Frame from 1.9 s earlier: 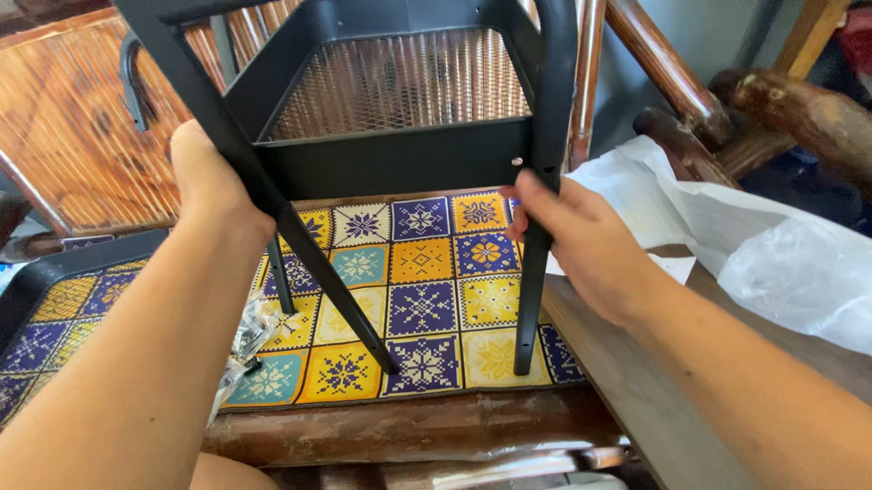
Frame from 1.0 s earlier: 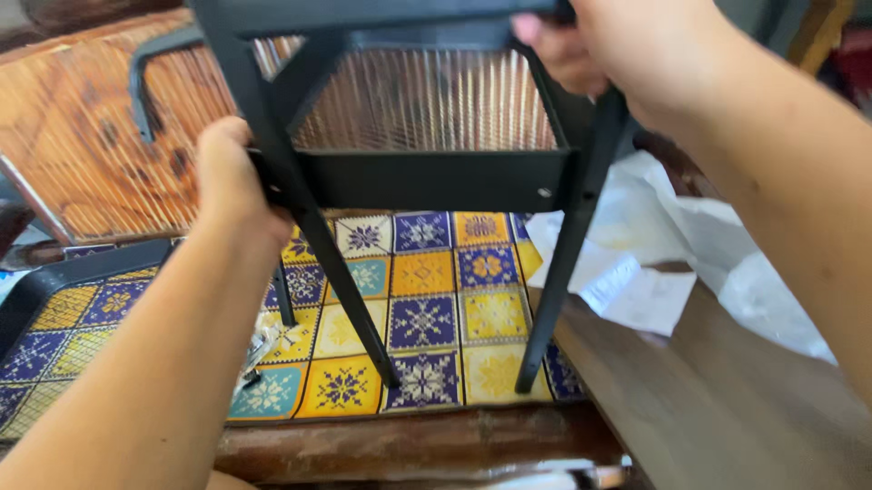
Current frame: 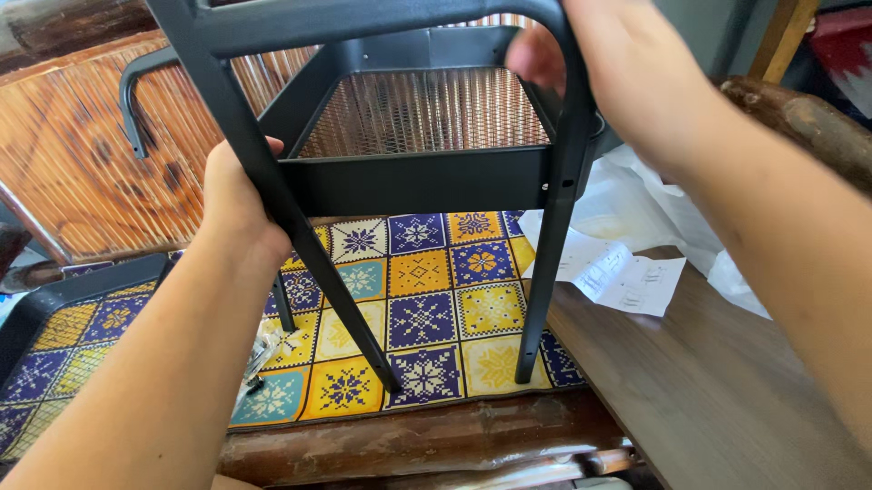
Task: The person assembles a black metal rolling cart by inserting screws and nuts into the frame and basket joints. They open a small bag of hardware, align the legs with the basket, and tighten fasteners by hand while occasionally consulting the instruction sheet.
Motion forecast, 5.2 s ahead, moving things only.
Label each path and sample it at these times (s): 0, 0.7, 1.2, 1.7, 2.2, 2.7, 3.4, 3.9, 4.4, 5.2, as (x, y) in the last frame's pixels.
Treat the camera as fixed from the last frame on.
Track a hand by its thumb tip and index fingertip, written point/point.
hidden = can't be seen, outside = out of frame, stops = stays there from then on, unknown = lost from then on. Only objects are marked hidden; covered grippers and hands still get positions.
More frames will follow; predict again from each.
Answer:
black metal cart side frame: (270, 184) (268, 218) (282, 215) (274, 223) (260, 221) (252, 240) (266, 189) stops
black mesh basket: (422, 129) (411, 234) (404, 249) (445, 264) stops
small clear bag of screws and black parts: (263, 350) (263, 350) (263, 350) (263, 350) (235, 320) (154, 354) (514, 189) (528, 210) (529, 197) (531, 200)
left hand: (267, 134)/(275, 141) (282, 194)/(286, 208) (259, 235)/(312, 253) (273, 319)/(290, 321) (278, 343)/(271, 328) (172, 360)/(168, 348) (471, 193)/(503, 151) (492, 245)/(493, 222) (472, 161)/(487, 170) (523, 196)/(535, 189)
right hand: outside/(524, 63) (549, 80)/(543, 143) (539, 113)/(509, 173) (523, 139)/(502, 185) (514, 137)/(489, 192) (507, 161)/(553, 206) (595, 171)/(542, 195) (571, 222)/(544, 200) (574, 212)/(548, 195) (576, 215)/(553, 202)

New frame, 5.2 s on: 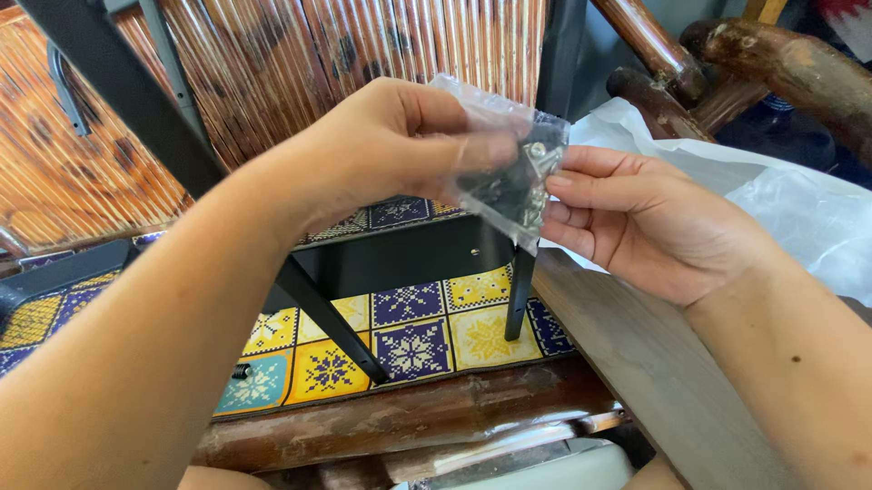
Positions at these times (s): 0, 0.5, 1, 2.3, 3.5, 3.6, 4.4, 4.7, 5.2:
small clear bag of screws and black parts: (504, 163) (502, 155) (508, 156) (481, 135) (476, 125) (474, 128) (463, 174) (468, 165) (471, 151)
left hand: (496, 160)/(511, 152) (497, 151)/(504, 124) (484, 141)/(524, 117) (432, 123)/(481, 112) (420, 81)/(449, 83) (426, 72)/(442, 77) (479, 180)/(472, 160) (478, 143)/(469, 155) (476, 105)/(493, 122)
right hand: (558, 179)/(532, 166) (555, 192)/(526, 161) (552, 204)/(523, 159) (557, 168)/(510, 148) (541, 140)/(502, 137) (540, 137)/(499, 137) (520, 180)/(509, 131) (521, 171)/(494, 137) (526, 162)/(500, 130)

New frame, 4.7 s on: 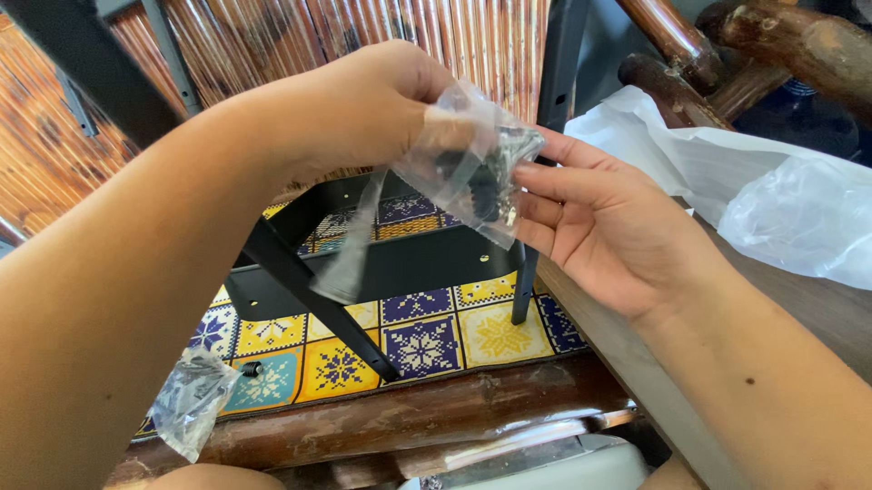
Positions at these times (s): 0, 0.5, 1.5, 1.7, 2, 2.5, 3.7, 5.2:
small clear bag of screws and black parts: (474, 163) (475, 149) (518, 129) (494, 154) (498, 148) (485, 145) (491, 160) (494, 147)
left hand: (484, 141)/(475, 153) (481, 101)/(499, 119) unknown
right hand: (529, 168)/(501, 133) (534, 159)/(507, 126) (554, 94)/(501, 130) (550, 128)/(503, 133) (546, 131)/(494, 129) (546, 144)/(506, 134) (532, 146)/(506, 139) (533, 133)/(492, 137)

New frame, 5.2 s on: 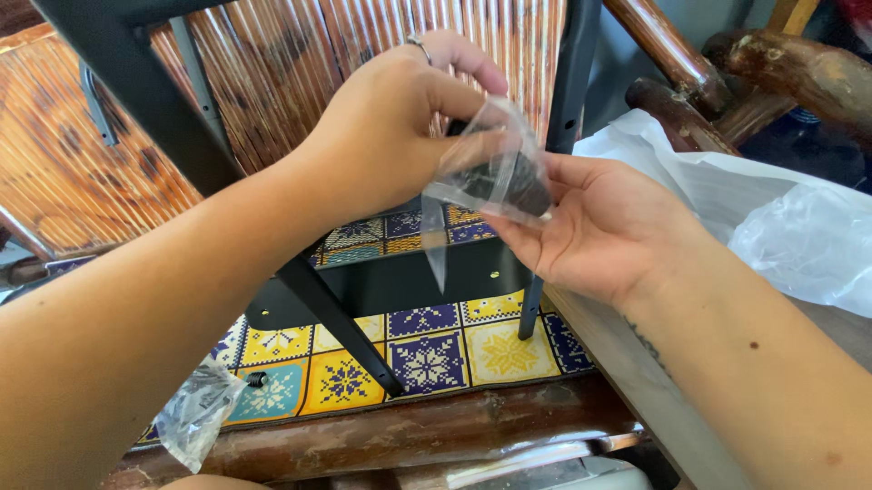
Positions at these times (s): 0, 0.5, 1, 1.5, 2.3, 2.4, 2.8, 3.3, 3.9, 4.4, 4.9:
black metal cart side frame: (207, 166) (207, 166) (207, 166) (207, 166) (207, 166) (207, 166) (250, 199) (269, 251) stops
small clear bag of screws and black parts: (497, 166) (504, 172) (512, 164) (511, 173) (259, 361) (279, 351) (270, 351) (256, 352) (272, 364) (279, 336) (281, 349)
left hand: (500, 153)/(495, 132) (511, 136)/(508, 121) (446, 33)/(451, 64) (471, 88)/(431, 152) (272, 292)/(227, 349) (270, 295)/(235, 342) (284, 272)/(280, 319) (227, 312)/(233, 336) (264, 344)/(267, 359) (301, 350)/(303, 343) (288, 323)/(289, 319)
right hand: (535, 153)/(495, 156) (528, 163)/(496, 157) (521, 164)/(489, 156) (521, 166)/(492, 165) (516, 165)/(480, 167) (490, 185)/(468, 173) (288, 247)/(300, 235) (283, 217)/(270, 191) (283, 204)/(269, 178) (275, 197)/(264, 173) (280, 196)/(267, 168)

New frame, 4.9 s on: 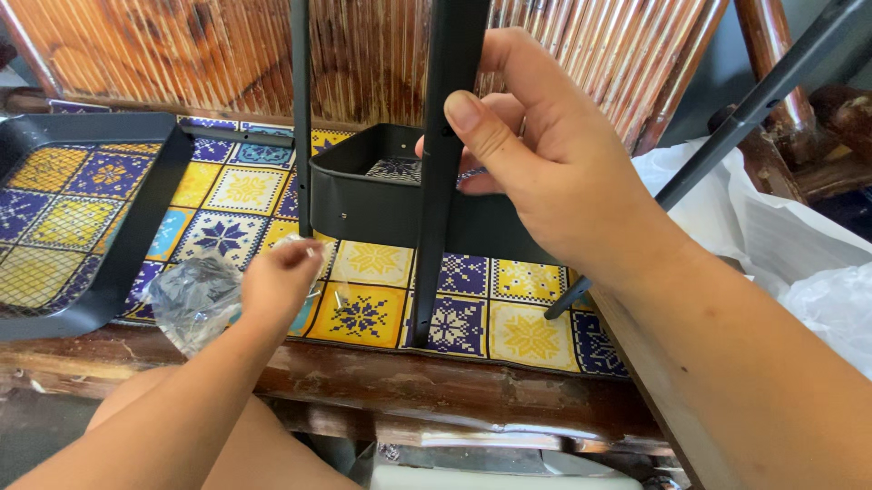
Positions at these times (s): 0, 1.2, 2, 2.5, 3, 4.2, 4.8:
black metal cart side frame: (440, 163) (461, 132) (450, 70) (466, 41) (461, 149) (514, 108) (556, 78)
silver screw: hidden (467, 10) (774, 120) (831, 0) outside (735, 102) (757, 124)
left hand: (321, 250)/(320, 246) (485, 38)/(493, 3) (428, 111)/(434, 70) (430, 98)/(461, 102) outside outside outside
right hand: (455, 109)/(439, 72) (661, 27)/(626, 29) (821, 127)/(800, 122) outside outside (753, 115)/(755, 113) (766, 137)/(758, 144)

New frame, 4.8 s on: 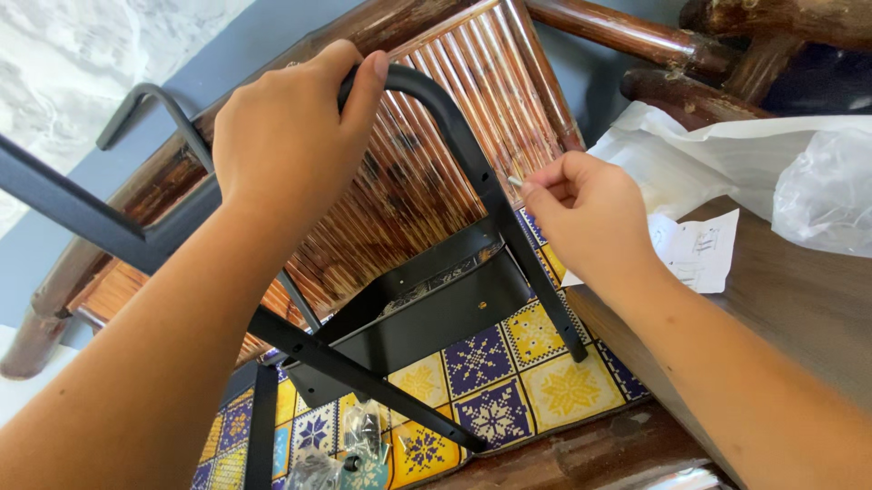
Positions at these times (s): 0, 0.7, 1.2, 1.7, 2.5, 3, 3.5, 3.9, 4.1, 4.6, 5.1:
black metal cart side frame: (270, 327) (276, 334) (276, 360) (285, 378) (282, 383) (241, 336) (249, 332) (262, 337) stops
silver screw: (516, 181) (483, 184) (482, 183) (468, 193) (467, 194) (464, 191) (477, 180) (482, 174) (473, 178) (483, 174) (469, 182)
left hand: (374, 62)/(347, 88) (378, 67)/(346, 90) (370, 70)/(343, 90) (362, 77)/(352, 72) (354, 81)/(341, 73) (446, 178)/(439, 201) (463, 169)/(476, 198) (466, 178)/(471, 191) (462, 174)/(466, 186) (462, 178)/(469, 185) (454, 179)/(461, 183)
right hand: (528, 187)/(532, 190) (489, 185)/(494, 184) (481, 189)/(491, 181) (463, 201)/(486, 208) (460, 205)/(487, 218) (456, 207)/(477, 184) (467, 184)/(495, 199) (477, 150)/(497, 205) (466, 157)/(487, 174) (485, 169)/(503, 202) (466, 188)/(477, 169)

